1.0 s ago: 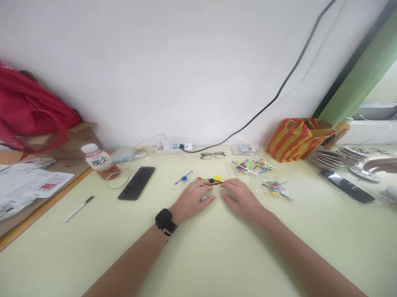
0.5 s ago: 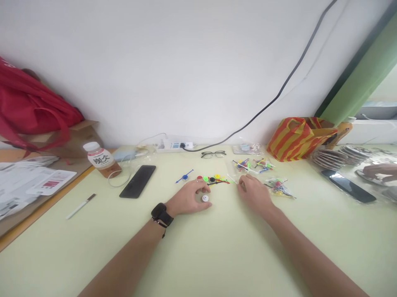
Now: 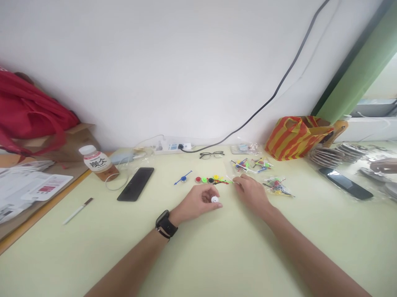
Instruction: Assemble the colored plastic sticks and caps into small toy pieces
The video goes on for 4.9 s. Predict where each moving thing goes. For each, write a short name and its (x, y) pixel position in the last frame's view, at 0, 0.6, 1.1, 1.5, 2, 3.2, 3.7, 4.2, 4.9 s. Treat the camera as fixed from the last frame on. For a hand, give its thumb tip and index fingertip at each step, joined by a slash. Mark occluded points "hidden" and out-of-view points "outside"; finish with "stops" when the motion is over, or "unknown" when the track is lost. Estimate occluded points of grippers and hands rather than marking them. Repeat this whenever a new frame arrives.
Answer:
white plastic cap: (215, 200) (214, 192) (213, 190) (214, 191) (213, 192) (216, 195) (214, 190) stops
white plastic stick: (236, 182) (239, 166) (214, 186) (211, 190) (210, 193) (218, 192) (216, 192) stops
left hand: (223, 207)/(218, 202) (219, 201)/(218, 192) (219, 199)/(220, 188) (221, 196)/(222, 190) (221, 195)/(222, 193) (220, 197)/(223, 193) (214, 190)/(213, 186) stops
right hand: (238, 184)/(234, 184) (241, 179)/(240, 181) (223, 187)/(217, 188) (221, 192)/(216, 188) (220, 194)/(215, 188) (220, 190)/(220, 187) (223, 187)/(221, 182) (219, 193)/(229, 205) (228, 182)/(240, 199)

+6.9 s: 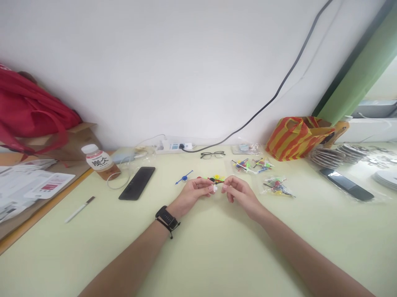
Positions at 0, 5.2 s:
left hand: (215, 189)/(214, 185) (202, 185)/(204, 178)

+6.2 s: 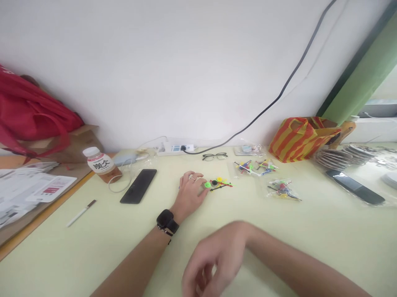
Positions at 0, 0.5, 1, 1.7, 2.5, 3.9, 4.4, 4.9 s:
green plastic cap: (208, 185) (219, 196) (217, 195) (216, 193) (216, 193) (218, 190) stops
green plastic stick: (222, 183) (229, 183) (227, 186) (227, 186) (227, 190) (224, 185) (216, 192) (218, 196)
left hand: (207, 188)/(208, 185) (221, 201)/(218, 198) (218, 199)/(218, 196) (218, 197)/(221, 193) (219, 197)/(221, 192) (223, 196)/(222, 189) (226, 196)/(227, 194) (226, 199)/(226, 191)
right hand: outside (237, 189)/(233, 186) (239, 188)/(237, 192) (235, 190)/(228, 188) (238, 190)/(237, 194) (233, 186)/(224, 185) (228, 194)/(223, 190) (226, 193)/(225, 195)

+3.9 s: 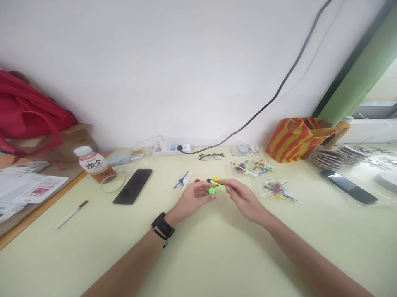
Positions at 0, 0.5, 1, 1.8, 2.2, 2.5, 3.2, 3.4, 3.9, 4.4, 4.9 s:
green plastic cap: (212, 191) (215, 194) (214, 193) (215, 194) (215, 196) (216, 198) (216, 198) (216, 195) stops
green plastic stick: (219, 186) (210, 192) (213, 196) (217, 193) (218, 194) (217, 197) (214, 200) (217, 199) (214, 196) stops
left hand: (217, 197)/(217, 189) (220, 197)/(222, 194) (220, 200)/(221, 191) (220, 202)/(221, 192) (220, 202)/(222, 195) (221, 206)/(222, 198) (217, 198)/(219, 197) (215, 198)/(216, 191) (214, 194)/(213, 190) stops
right hand: (227, 187)/(219, 186) (222, 195)/(217, 191) (220, 193)/(220, 196) (221, 191)/(220, 193) (223, 190)/(222, 193) (224, 191)/(222, 192) (222, 191)/(223, 194) (224, 188)/(223, 187) (223, 191)/(218, 200) (217, 198)/(220, 197) (221, 198)/(222, 174)

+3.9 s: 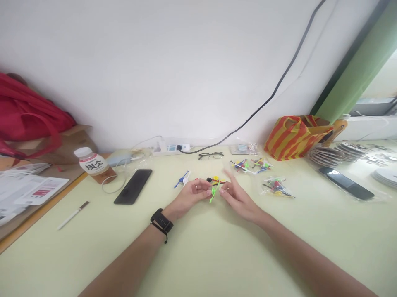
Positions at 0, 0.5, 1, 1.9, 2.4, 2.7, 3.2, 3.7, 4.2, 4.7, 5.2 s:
right hand: (222, 189)/(218, 198) (216, 196)/(219, 195) (220, 196)/(221, 172) (216, 197)/(216, 180) (219, 192)/(222, 197) (216, 195)/(216, 191) (219, 198)/(216, 197) (217, 194)/(218, 191) (219, 196)/(219, 174) (220, 190)/(229, 203) (219, 194)/(218, 194)

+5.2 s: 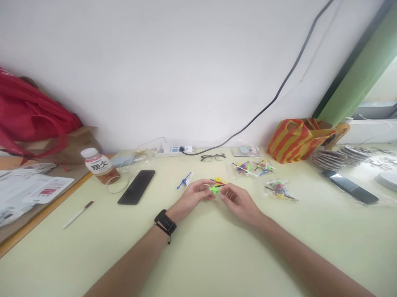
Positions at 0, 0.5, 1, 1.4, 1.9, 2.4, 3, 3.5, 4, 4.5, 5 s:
green plastic cap: (215, 190) (204, 188) (198, 191) (195, 189) (191, 187) (187, 185) stops
green plastic stick: (215, 191) (205, 189) (198, 192) (195, 189) (192, 187) (188, 184) stops
red plastic cap: hidden hidden hidden (199, 181) (202, 186) (209, 194) (209, 196) (211, 193) (215, 196) (219, 192) (215, 188)
red plastic stick: hidden (221, 182) (221, 182) (221, 182) (223, 180) (225, 187) (227, 183) (223, 183) (220, 193) (219, 191) (214, 188)
left hand: (215, 192)/(216, 185) (211, 191)/(205, 188) (199, 192)/(206, 188) (193, 186)/(202, 181) (203, 187)/(204, 188) (217, 196)/(214, 198) (218, 197)/(213, 201) (221, 201)/(216, 196) (221, 197)/(221, 196) (222, 196)/(225, 194) (219, 192)/(220, 187)
right hand: (223, 196)/(221, 196) (228, 196)/(223, 188) (228, 194)/(225, 188) (228, 193)/(226, 188) (231, 188)/(226, 187) (232, 184)/(232, 196) (232, 185)/(229, 188) (235, 178)/(234, 178) (225, 189)/(224, 189) (223, 191)/(222, 181) (224, 191)/(220, 187)

